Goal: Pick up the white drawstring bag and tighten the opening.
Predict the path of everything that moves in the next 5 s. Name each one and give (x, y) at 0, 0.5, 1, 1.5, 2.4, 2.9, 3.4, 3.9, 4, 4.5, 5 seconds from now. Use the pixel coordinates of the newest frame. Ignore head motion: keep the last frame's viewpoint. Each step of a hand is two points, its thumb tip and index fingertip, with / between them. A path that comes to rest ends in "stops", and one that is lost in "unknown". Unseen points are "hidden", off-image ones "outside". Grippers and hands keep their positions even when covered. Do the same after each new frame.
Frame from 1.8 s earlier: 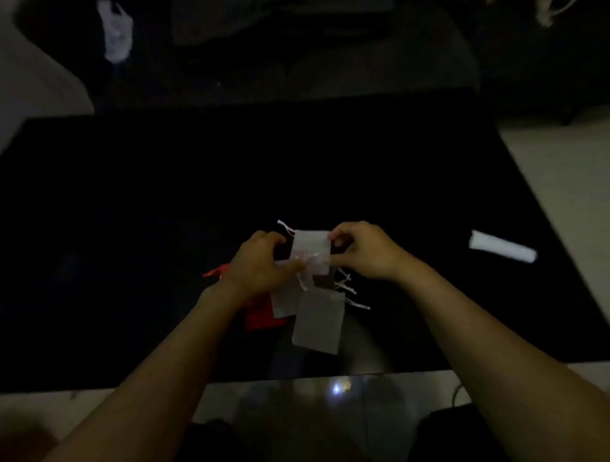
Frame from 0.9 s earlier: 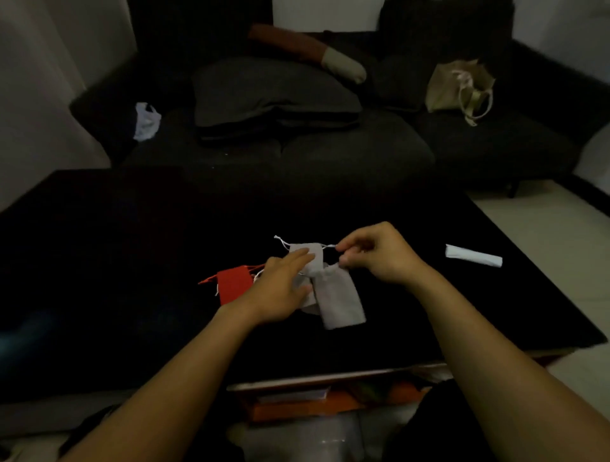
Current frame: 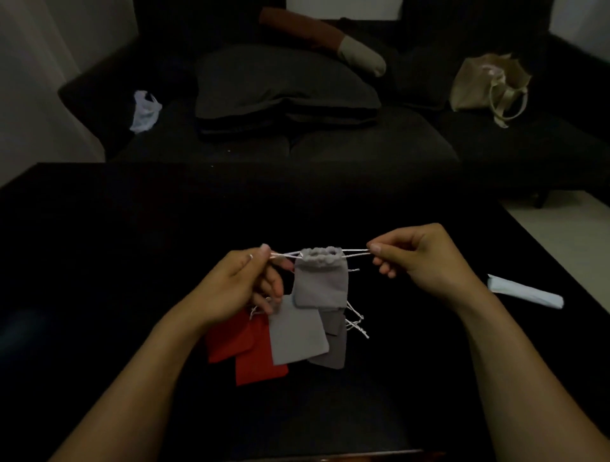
white drawstring bag: (320, 280) (328, 252) (325, 302) (338, 352) (311, 302) (298, 292) (301, 238) (307, 305) (308, 308) (295, 308) (302, 307)
left hand: (271, 245)/(292, 268) (226, 218)/(251, 243) (289, 223)/(308, 235) (315, 248)/(314, 263) (314, 258)/(318, 245) (312, 248)/(319, 238) (236, 213)/(263, 224) (304, 279)/(302, 278) (305, 285)/(299, 282) (308, 250)/(313, 268) (308, 254)/(318, 263)
right hand: (372, 248)/(369, 250) (395, 215)/(401, 232) (325, 246)/(322, 213) (321, 247)/(315, 238) (313, 278)/(317, 278) (322, 239)/(316, 250) (366, 215)/(361, 229) (313, 292)/(325, 285) (311, 290)/(328, 293) (323, 273)/(322, 281) (325, 262)/(321, 273)

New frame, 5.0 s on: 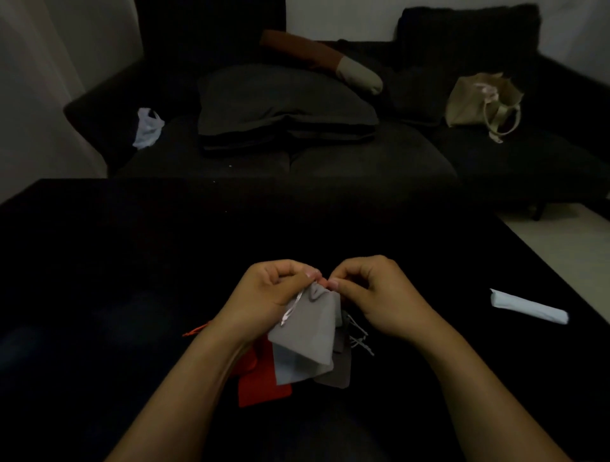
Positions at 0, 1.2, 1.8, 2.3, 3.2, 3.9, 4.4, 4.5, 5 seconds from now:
white drawstring bag: (308, 326) (284, 339) (288, 334) (295, 347) (303, 323) (295, 324) (292, 332) (296, 330) (311, 339)
left hand: (313, 271)/(322, 280) (313, 268)/(322, 279) (310, 267)/(317, 269) (319, 287)/(317, 272) (315, 262)/(320, 259) (310, 262)/(309, 252) (319, 267)/(317, 258) (320, 268)/(319, 260) (327, 290)/(330, 278)
right hand: (329, 279)/(326, 290) (327, 264)/(327, 277) (325, 263)/(316, 266) (318, 295)/(313, 290) (327, 267)/(316, 267) (320, 267)/(310, 280) (321, 265)/(320, 283) (320, 266)/(323, 283) (320, 276)/(324, 288)

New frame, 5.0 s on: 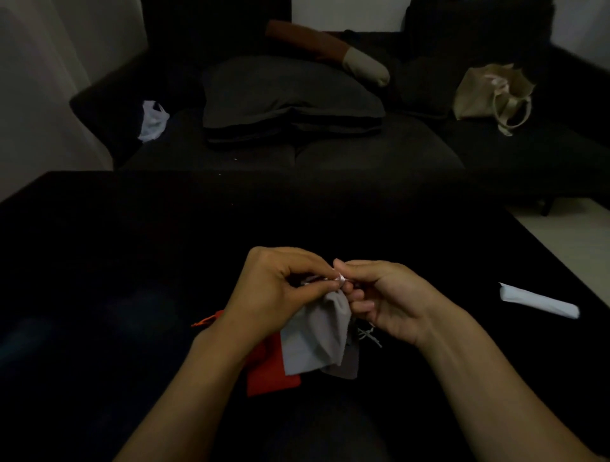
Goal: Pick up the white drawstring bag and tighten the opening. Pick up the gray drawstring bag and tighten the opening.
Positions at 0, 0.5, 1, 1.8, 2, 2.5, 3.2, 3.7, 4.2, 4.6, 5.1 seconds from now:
white drawstring bag: (330, 325) (335, 291) (352, 286) (438, 334) (426, 347) stops
gray drawstring bag: (346, 331) (346, 331) (346, 331) (346, 331) (346, 331) (327, 308) (333, 278) (342, 239) (351, 272) (326, 278) (339, 294)
left hand: (337, 281)/(340, 269) (320, 259)/(326, 260) (318, 249)/(324, 251) (344, 356)/(330, 294) (354, 357)/(335, 288) (324, 347)/(316, 280) (312, 249)/(332, 247) (282, 234)/(290, 259) (287, 214)/(304, 231) (319, 235)/(326, 220) (321, 238)/(335, 251)
right hand: (330, 268)/(333, 279) (345, 252)/(347, 266) (363, 240)/(355, 250) (404, 287)/(417, 272) (359, 317)/(364, 314) (361, 283)/(359, 287) (366, 251)/(357, 248) (377, 251)/(372, 257) (369, 209)/(368, 223) (341, 230)/(325, 229) (343, 237)/(337, 229)

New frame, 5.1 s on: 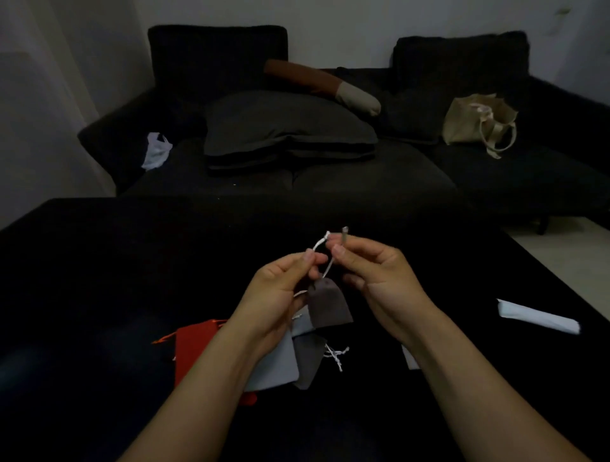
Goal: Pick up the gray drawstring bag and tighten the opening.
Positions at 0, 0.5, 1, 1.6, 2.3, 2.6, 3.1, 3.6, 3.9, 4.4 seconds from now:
gray drawstring bag: (328, 304) (330, 332) (323, 311) (330, 316) (320, 282) (325, 304) (323, 286) (337, 283) (322, 295) (316, 292)
left hand: (313, 253)/(327, 265) (336, 281)/(335, 299) (313, 272)/(320, 272) (325, 284)/(321, 270) (315, 268)/(314, 260) (320, 273)/(322, 262) (297, 261)/(306, 254) (313, 258)/(319, 277) (315, 250)/(325, 265) (315, 254)/(333, 254)
right hand: (334, 251)/(328, 244) (329, 270)/(323, 274) (325, 280)/(324, 273) (328, 288)/(327, 289) (325, 270)/(320, 264) (321, 281)/(320, 279) (344, 254)/(337, 263) (357, 230)/(359, 246) (341, 237)/(344, 253) (334, 273)/(330, 277)

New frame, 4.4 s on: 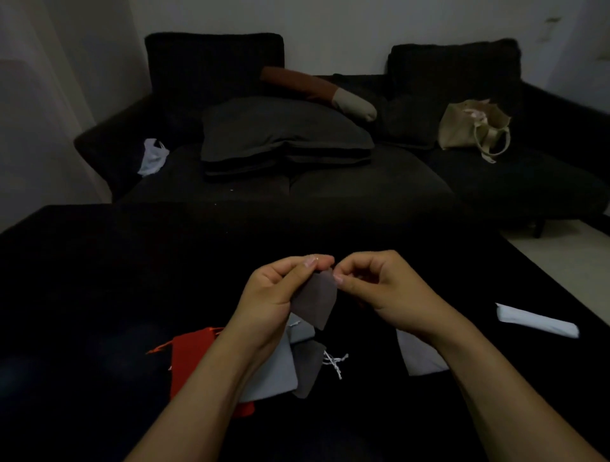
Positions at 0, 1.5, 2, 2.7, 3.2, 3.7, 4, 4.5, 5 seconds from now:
gray drawstring bag: (315, 299) (316, 325) (320, 321) (341, 327) (334, 308) (332, 312) (334, 311) (337, 306) (342, 302)
left hand: (313, 260)/(331, 260) (320, 282)/(331, 279) (318, 285)/(312, 265) (329, 286)/(331, 266) (322, 273)/(329, 270) (319, 274)/(321, 265) (320, 277)/(320, 269) (320, 274)/(326, 264) (321, 275)/(330, 265)
right hand: (332, 279)/(328, 284) (325, 274)/(327, 280) (337, 287)/(332, 284) (330, 278)/(329, 278) (332, 278)/(332, 277) (323, 279)/(321, 279) (330, 278)/(322, 278) (329, 273)/(329, 255) (332, 276)/(324, 267)

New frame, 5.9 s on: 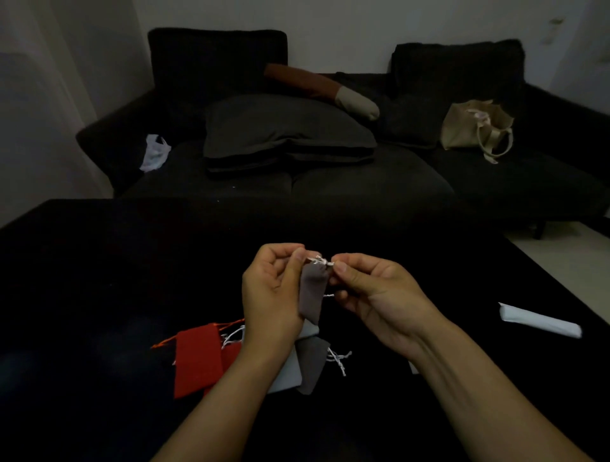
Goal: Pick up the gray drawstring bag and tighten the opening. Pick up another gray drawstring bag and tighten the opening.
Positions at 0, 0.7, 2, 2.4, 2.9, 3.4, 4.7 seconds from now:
gray drawstring bag: (314, 291) (376, 311) (420, 349) stops
gray drawstring bag: (313, 364) (313, 364) (335, 299) (331, 301) (325, 283) (334, 305) (339, 328)
left hand: (298, 251)/(303, 250) (340, 276)/(341, 270) (334, 298)/(324, 285) (328, 291)/(331, 282) (287, 256)/(296, 273) (300, 239)/(307, 260) (335, 276)/(348, 285)
right hand: (333, 265)/(328, 262) (353, 288)/(344, 291) (352, 290)/(361, 291) (357, 283)/(356, 290) (372, 264)/(375, 281) (365, 242)/(372, 260) (353, 264)/(346, 263)

